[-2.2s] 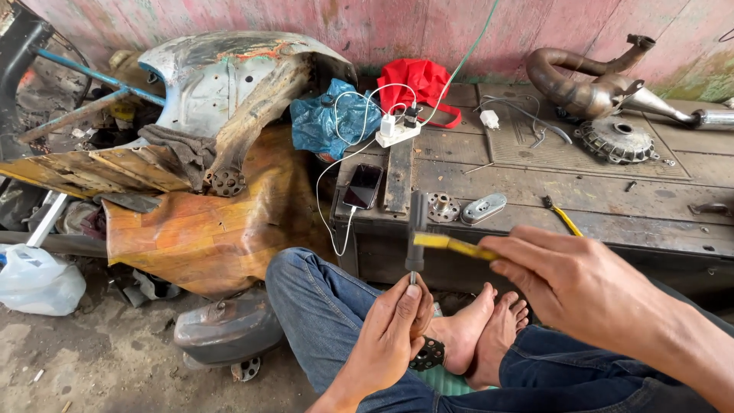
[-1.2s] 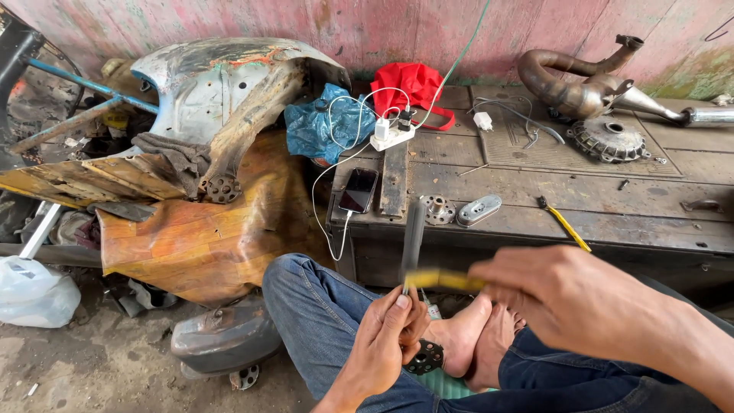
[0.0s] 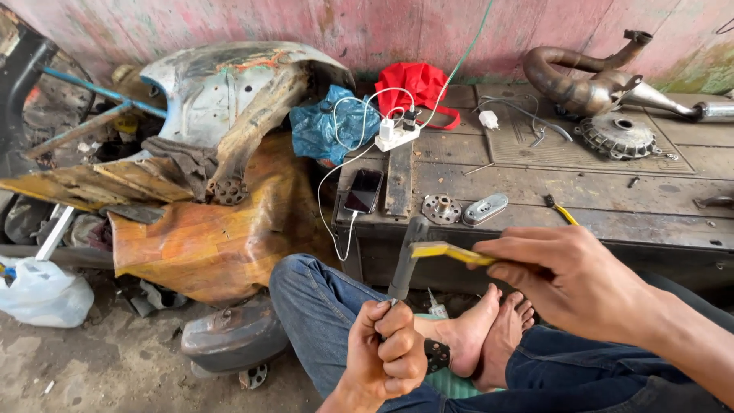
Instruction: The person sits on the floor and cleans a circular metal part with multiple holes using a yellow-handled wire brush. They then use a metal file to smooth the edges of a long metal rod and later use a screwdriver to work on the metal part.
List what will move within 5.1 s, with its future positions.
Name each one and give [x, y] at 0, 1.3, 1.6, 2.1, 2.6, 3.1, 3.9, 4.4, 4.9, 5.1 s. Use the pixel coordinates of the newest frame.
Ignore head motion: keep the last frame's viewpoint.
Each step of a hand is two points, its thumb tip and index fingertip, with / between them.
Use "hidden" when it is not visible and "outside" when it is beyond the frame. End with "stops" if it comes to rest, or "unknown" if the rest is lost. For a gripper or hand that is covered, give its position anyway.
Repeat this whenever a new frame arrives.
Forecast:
yellow-handled wire brush: [462, 255] [441, 304] [442, 305] [451, 309] [485, 216] [507, 201] [455, 299] [459, 301] [477, 249] [458, 310]
dark grey screwdriver handle: [407, 259] [402, 256] [399, 257] [411, 260] [457, 267] [432, 248] [417, 247] [415, 254] [420, 262] [422, 256]
metal screwdriver shaft: hidden hidden hidden hidden [430, 325] [418, 288] hidden hidden hidden hidden
left hand: [385, 309]/[377, 333] [382, 302]/[377, 330] [381, 304]/[377, 330] [391, 305]/[387, 330] [433, 310]/[422, 339] [420, 292]/[430, 314] [406, 290]/[409, 312] [402, 294]/[395, 323] [402, 296]/[408, 325] [405, 296]/[411, 320]
right hand: [506, 288]/[478, 271] [496, 306]/[460, 292] [491, 306]/[462, 291] [498, 307]/[472, 294] [481, 259]/[470, 245] [524, 230]/[518, 221] [491, 305]/[490, 307] [503, 304]/[492, 301] [506, 279]/[492, 270] [500, 312]/[496, 312]

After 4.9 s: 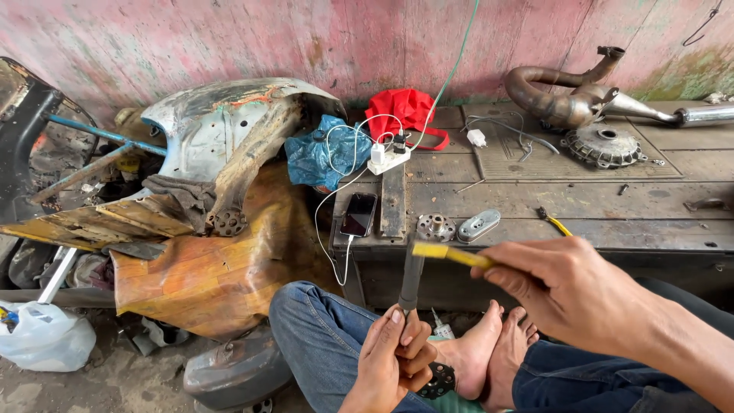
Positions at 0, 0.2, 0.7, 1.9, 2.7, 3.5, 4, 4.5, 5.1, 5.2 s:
yellow-handled wire brush: [463, 257] [449, 319] [447, 312] [456, 255] [451, 279] [487, 224] [478, 228] [715, 335] [561, 304] [495, 303]
dark grey screwdriver handle: [412, 273] [413, 267] [411, 258] [399, 259] [407, 252] [465, 301] [483, 297] [413, 274] [440, 305] [443, 313]
left hand: [396, 308]/[404, 337] [399, 308]/[407, 332] [402, 302]/[416, 320] [408, 300]/[415, 303] [408, 307]/[414, 300] [455, 336]/[462, 333] [471, 323]/[468, 308] [407, 287]/[420, 327] [421, 314]/[432, 369] [421, 317]/[432, 374]
right hand: [493, 285]/[479, 277] [490, 318]/[486, 318] [485, 322]/[480, 323] [490, 303]/[471, 291] [481, 302]/[480, 300] [483, 270]/[477, 228] [494, 254]/[498, 232] [707, 389]/[679, 333] [597, 336]/[582, 297] [555, 351]/[524, 306]

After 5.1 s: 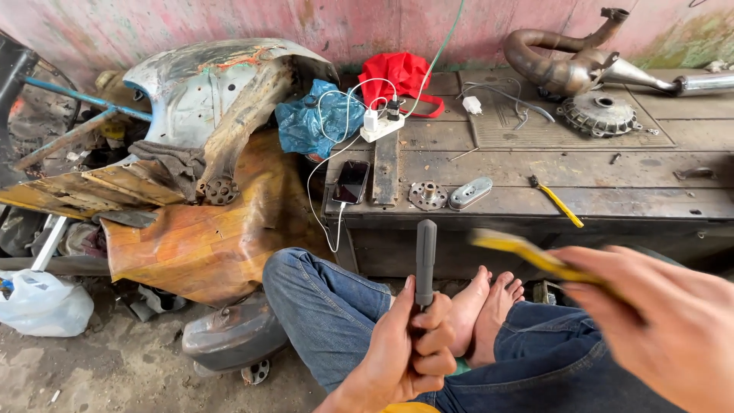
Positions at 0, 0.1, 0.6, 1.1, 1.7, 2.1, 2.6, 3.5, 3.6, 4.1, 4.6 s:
yellow-handled wire brush: [545, 262] [479, 259] [461, 307] [518, 258] [587, 132] [566, 197] [550, 193] [450, 275] [454, 257] [452, 273] [451, 269]
dark grey screwdriver handle: [424, 262] [426, 269] [413, 261] [446, 279] [542, 174] [536, 196] [508, 199] stops
metal screwdriver shaft: hidden hidden hidden hidden [455, 285] [449, 268] [433, 267] [424, 272] [421, 267] [414, 256] [409, 254]
left hand: [407, 274]/[416, 325] [407, 276]/[416, 330] [402, 279]/[406, 335] [419, 285]/[422, 342] [443, 291]/[447, 313] [438, 286]/[445, 295] [433, 286]/[435, 291] [419, 302]/[413, 306] [418, 300]/[411, 304] [412, 292]/[403, 297] [409, 290]/[402, 293]
right hand: [578, 291]/[565, 253] [535, 304]/[507, 261] [517, 342]/[472, 299] [519, 304]/[500, 261] [572, 169]/[564, 159] [550, 207]/[547, 204] [543, 200]/[542, 204] [515, 298]/[470, 259] [513, 296]/[471, 260] [507, 299]/[458, 268] [509, 307]/[462, 266]

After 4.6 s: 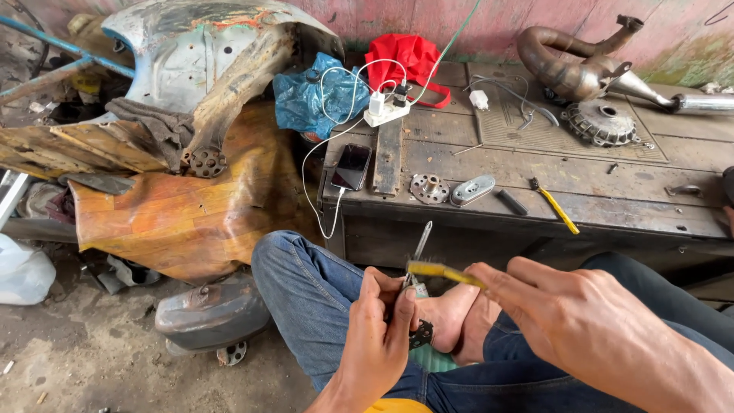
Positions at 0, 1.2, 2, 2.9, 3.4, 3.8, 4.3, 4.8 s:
yellow-handled wire brush: [461, 276] [454, 289] [462, 265] [468, 247] [469, 241] [453, 278] [463, 259] [467, 255]
left hand: [414, 295]/[405, 296] [403, 289]/[403, 289] [405, 290]/[393, 289] [407, 291]/[387, 288] [405, 290]/[384, 291] [402, 291]/[382, 289] [404, 292]/[385, 289] [396, 288]/[398, 290]
right hand: [520, 321]/[473, 275] [513, 310]/[478, 278] [517, 309]/[478, 272] [519, 300]/[484, 262] [510, 292]/[485, 261] [515, 312]/[474, 274] [513, 297]/[487, 266] [521, 299]/[485, 266]

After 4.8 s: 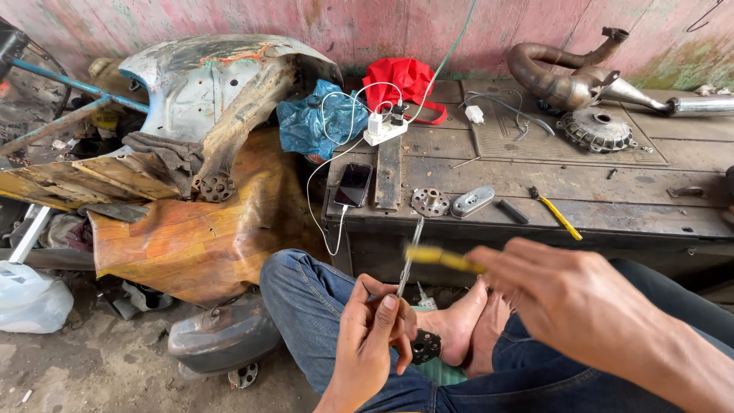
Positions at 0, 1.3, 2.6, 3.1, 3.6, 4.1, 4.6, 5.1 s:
yellow-handled wire brush: [456, 262] [466, 260] [455, 405] [483, 262] [486, 240] [475, 288] [472, 303] [477, 292]
metal screwdriver shaft: [409, 257] [434, 258] [411, 291] [418, 286] [418, 288] [422, 285] [431, 283] [422, 278]
left hand: [391, 297]/[394, 299] [432, 288]/[442, 282] [421, 320]/[431, 330] [416, 324]/[427, 336] [411, 325]/[423, 338] [411, 317]/[423, 336] [415, 316]/[426, 338] [410, 309]/[421, 328]
right hand: [510, 301]/[473, 271] [462, 297]/[457, 270] [477, 350]/[464, 338] [503, 264]/[513, 261] [498, 255]/[503, 247] [505, 274]/[508, 271] [509, 283]/[508, 278] [508, 277]/[514, 273]

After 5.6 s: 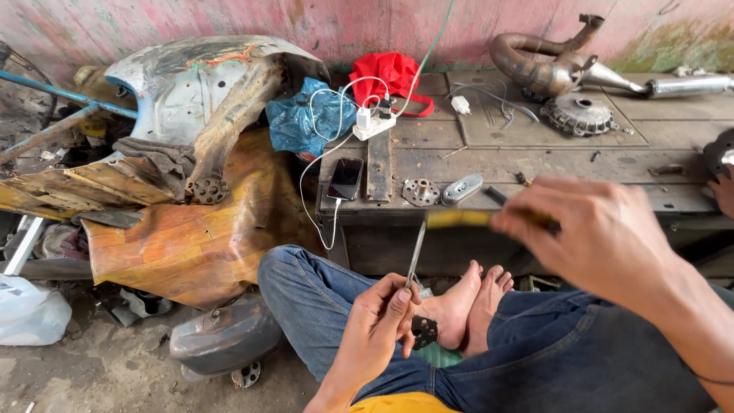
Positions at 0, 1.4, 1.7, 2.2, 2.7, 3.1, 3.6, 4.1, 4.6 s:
yellow-handled wire brush: [476, 217] [530, 187] [520, 185] [516, 179] [521, 174] stops
dark grey screwdriver handle: [497, 196] [497, 196] [497, 196] [504, 184] [462, 233] [463, 232] [457, 231] [457, 241] [456, 248]
metal screwdriver shaft: [415, 255] [394, 253] [411, 256] [396, 230] [411, 223] [414, 222] [422, 221] [430, 236] [435, 236]
left hand: [409, 290]/[420, 301] [406, 274]/[410, 268] [418, 272]/[424, 271] [413, 239]/[413, 233] [428, 232]/[429, 223] [433, 234]/[432, 224] [435, 227]/[439, 215] [447, 243]/[451, 237] [449, 242]/[456, 245]
right hand: [503, 228]/[508, 224] [535, 203]/[537, 195] [530, 198]/[526, 186] [503, 197]/[506, 191] [460, 251]/[453, 244] [460, 252]/[456, 245] [455, 248]/[451, 248] [457, 257]/[450, 255] [452, 272]/[450, 271]

